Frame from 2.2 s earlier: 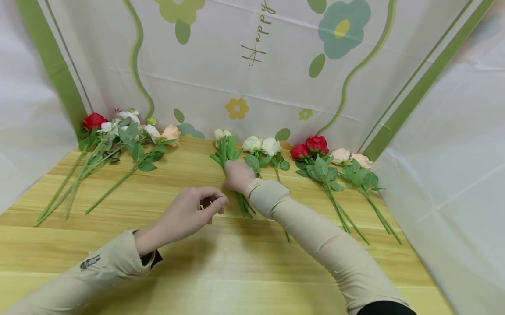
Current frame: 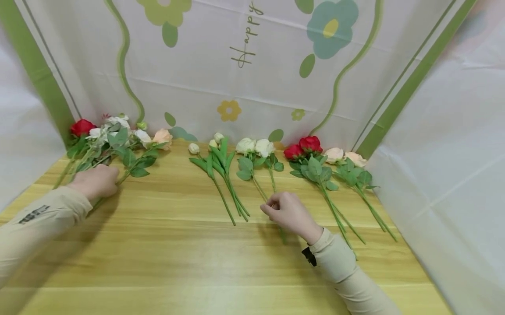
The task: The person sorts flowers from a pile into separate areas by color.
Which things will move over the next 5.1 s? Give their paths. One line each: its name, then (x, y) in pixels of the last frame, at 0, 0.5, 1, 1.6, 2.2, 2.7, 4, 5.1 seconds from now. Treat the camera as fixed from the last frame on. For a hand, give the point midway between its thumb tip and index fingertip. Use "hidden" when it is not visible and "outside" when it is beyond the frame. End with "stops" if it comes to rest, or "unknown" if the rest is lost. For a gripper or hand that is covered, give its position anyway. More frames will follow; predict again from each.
peach rose: (136, 153) (141, 142) (179, 129) (240, 152) (268, 160) (333, 159) hidden (357, 183)
right hand: (263, 212) (263, 211) (251, 203) (235, 187) (259, 183) (332, 175) unknown

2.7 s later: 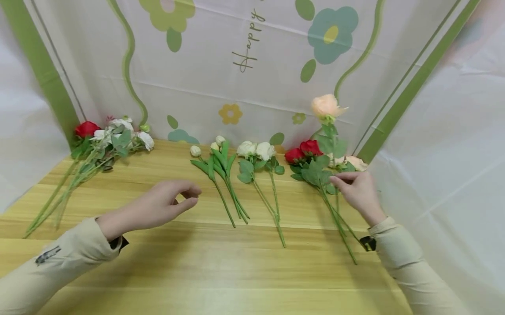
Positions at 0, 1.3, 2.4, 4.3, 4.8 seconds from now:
peach rose: (333, 162) hidden (359, 187) stops
left hand: (199, 199) (189, 220) (149, 168) unknown

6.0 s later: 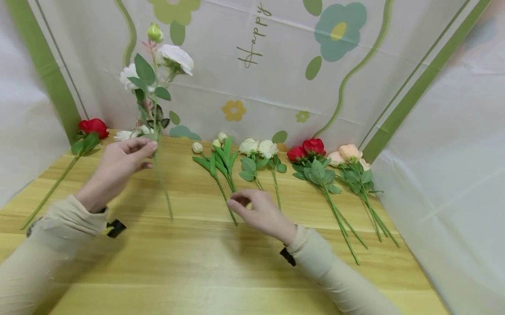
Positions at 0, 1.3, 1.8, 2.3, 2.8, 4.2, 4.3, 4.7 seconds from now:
white flower spray with leaves: (155, 123) (170, 165) (171, 172) (170, 152) stops
white flower spray: (118, 142) (118, 142) (94, 139) (85, 138) (88, 116) (200, 120) stops
right hand: (227, 204) (187, 207) (193, 210) (219, 220) (218, 219) (202, 200) (201, 202) (205, 201)

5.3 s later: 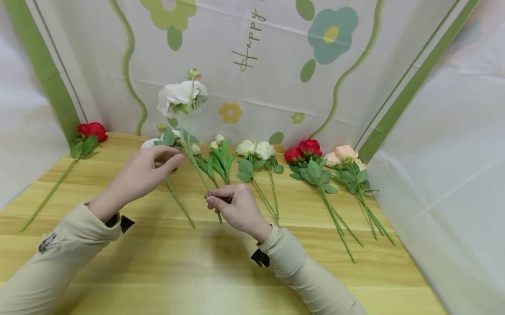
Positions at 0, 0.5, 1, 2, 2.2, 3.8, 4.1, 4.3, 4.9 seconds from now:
white flower spray: (188, 144) (178, 156) (172, 171) stops
red rose: (69, 168) (69, 168) (69, 168) (69, 168) (69, 168) (69, 168) (71, 160) (72, 157) (75, 149)
left hand: (182, 157) (167, 184) (166, 195) (156, 200) (152, 197) unknown
right hand: (203, 199) (200, 194) (191, 204) (194, 214) (205, 210) (273, 206) stops

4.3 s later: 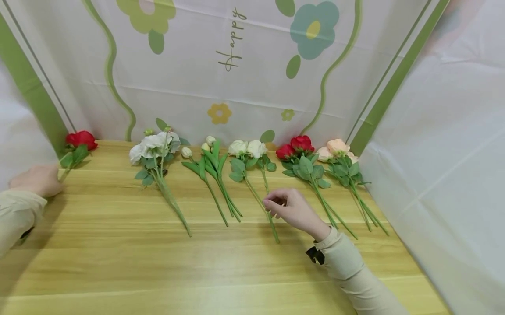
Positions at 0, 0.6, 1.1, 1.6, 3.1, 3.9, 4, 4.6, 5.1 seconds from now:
red rose: (60, 165) (62, 158) (79, 135) (108, 127) (221, 155) (225, 160) (224, 160) (231, 161) (278, 149)
right hand: (264, 206) (262, 206) (262, 207) (263, 200) (229, 213) (233, 219) (234, 219) (238, 216) (280, 189)

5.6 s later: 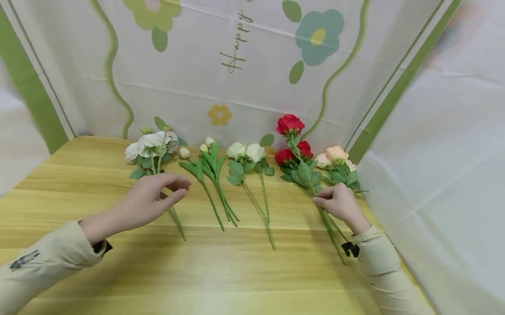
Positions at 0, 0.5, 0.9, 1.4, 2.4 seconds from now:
red rose: (309, 178) (309, 187) (307, 191) (303, 198) (303, 198)
left hand: (188, 190) (169, 197) (173, 200) (174, 205) unknown
right hand: (314, 200) (322, 208) (326, 212) (319, 223) unknown

